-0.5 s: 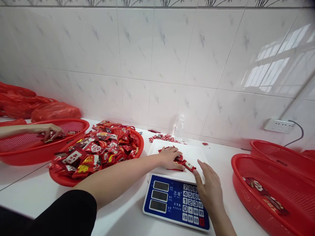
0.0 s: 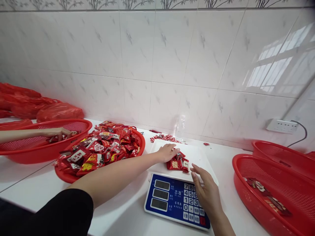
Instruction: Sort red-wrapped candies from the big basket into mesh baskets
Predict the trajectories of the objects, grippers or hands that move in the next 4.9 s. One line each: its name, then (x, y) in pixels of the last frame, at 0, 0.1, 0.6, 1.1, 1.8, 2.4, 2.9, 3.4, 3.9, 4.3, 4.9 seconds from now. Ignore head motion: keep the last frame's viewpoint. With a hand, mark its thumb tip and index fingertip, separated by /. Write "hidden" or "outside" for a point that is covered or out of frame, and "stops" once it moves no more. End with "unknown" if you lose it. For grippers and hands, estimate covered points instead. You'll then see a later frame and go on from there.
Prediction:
handful of red-wrapped candies: (178, 162) (178, 163) (176, 162) (176, 162) (180, 160) (178, 161) (175, 144) (176, 162) (177, 164) (176, 153) (169, 143)
left hand: (181, 150)/(179, 148) (181, 152)/(179, 152) (137, 146)/(139, 146) unknown
right hand: (192, 175)/(191, 166) (194, 174)/(192, 167) (195, 175)/(195, 170) stops

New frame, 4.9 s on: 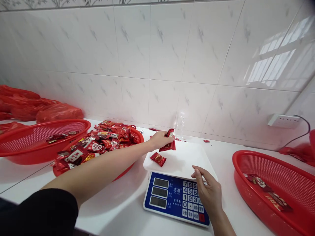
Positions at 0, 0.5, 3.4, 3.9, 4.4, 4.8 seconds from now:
handful of red-wrapped candies: (168, 142) (165, 159) hidden hidden hidden hidden
left hand: (172, 139)/(169, 142) (166, 163)/(161, 162) unknown

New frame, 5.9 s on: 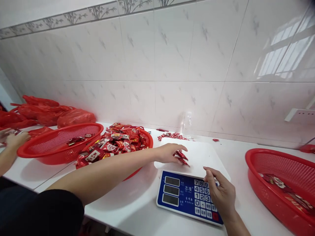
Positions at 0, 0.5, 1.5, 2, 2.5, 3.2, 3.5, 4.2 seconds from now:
dark red candy packet with lettering: (183, 161) (192, 166) stops
left hand: (180, 164)/(187, 153) (140, 149)/(142, 144) (133, 147)/(137, 146) (132, 138)/(136, 139) (134, 132)/(139, 131) (144, 139)/(144, 135) unknown

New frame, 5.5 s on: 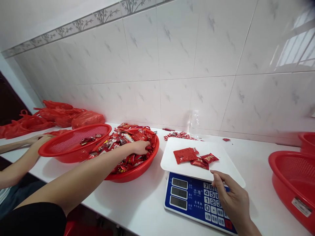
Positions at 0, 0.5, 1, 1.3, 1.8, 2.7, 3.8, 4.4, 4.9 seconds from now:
red and gold candy packet: (210, 159) (210, 159) (210, 159) (210, 159) (210, 159) (210, 159) (210, 159) (203, 156) (202, 153)
red candy packet: hidden hidden hidden hidden (147, 135) (191, 163) (186, 161) stops
red mesh basket: (296, 188) (296, 188) (296, 188) (296, 188) (296, 188) (296, 188) outside (299, 190) (299, 190)
left hand: (147, 152)/(150, 148) (141, 147)/(147, 145) (146, 158)/(149, 159) (149, 153)/(151, 155) (150, 138)/(149, 137) (197, 150)/(196, 145) (163, 160)/(166, 157) (164, 159)/(167, 157) (165, 158)/(168, 157)
right hand: (216, 176)/(212, 173) (215, 176)/(211, 173) (215, 176)/(211, 174) (215, 176)/(211, 173) (215, 176)/(211, 173) (215, 175)/(210, 172) (277, 182)/(286, 177) (199, 163)/(200, 150) (201, 155)/(204, 154)

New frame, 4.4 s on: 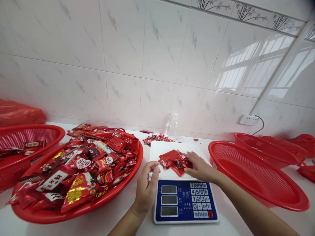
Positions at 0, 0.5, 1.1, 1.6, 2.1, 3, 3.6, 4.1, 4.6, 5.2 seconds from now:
flat plain red candy packet: (170, 157) (170, 157) (170, 157) (164, 160) (172, 157) (172, 157) (166, 158) (163, 162) (165, 158) (217, 150)
red candy packet: (178, 168) (178, 168) (178, 168) (169, 164) hidden hidden hidden hidden hidden hidden
left hand: (157, 169)/(159, 166) (158, 168)/(160, 166) (157, 169)/(160, 168) (156, 168)/(160, 167) (158, 168)/(161, 167) (157, 168)/(160, 168) (149, 166)/(151, 161) (154, 166)/(156, 163) (155, 166)/(157, 163) (158, 168)/(160, 165)
right hand: (185, 167)/(184, 154) (187, 159)/(188, 157) (210, 157)/(210, 150) (165, 171)/(162, 155) (178, 162)/(175, 152) (220, 148)/(222, 151) (159, 160)/(162, 148) (170, 161)/(167, 158) (163, 164)/(158, 160) (215, 150)/(210, 148)

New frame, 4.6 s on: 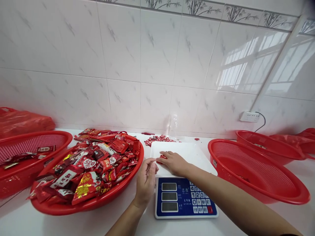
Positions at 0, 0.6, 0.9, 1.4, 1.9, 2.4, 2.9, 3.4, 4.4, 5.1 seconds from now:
flat plain red candy packet: (163, 157) (212, 147) hidden hidden hidden hidden hidden hidden hidden hidden
red candy with round white logo: hidden hidden hidden hidden hidden hidden hidden hidden (160, 158) (172, 159)
red candy with white pattern: hidden hidden hidden hidden hidden hidden hidden hidden (171, 155) (191, 145)
left hand: (153, 164)/(155, 162) (156, 165)/(158, 163) (157, 166)/(159, 163) (156, 165)/(157, 163) (156, 165)/(157, 163) (159, 167)/(160, 166) (139, 163)/(142, 157) (133, 168)/(137, 159) (166, 155)/(166, 153) (187, 139)/(186, 144)
right hand: (163, 162)/(158, 159) (212, 147)/(207, 146) (222, 153)/(221, 147) (214, 160)/(213, 136) (213, 166)/(211, 136) (219, 158)/(219, 136) (199, 172)/(190, 156) (199, 178)/(189, 162) (192, 163)/(185, 147) (190, 147)/(185, 138)

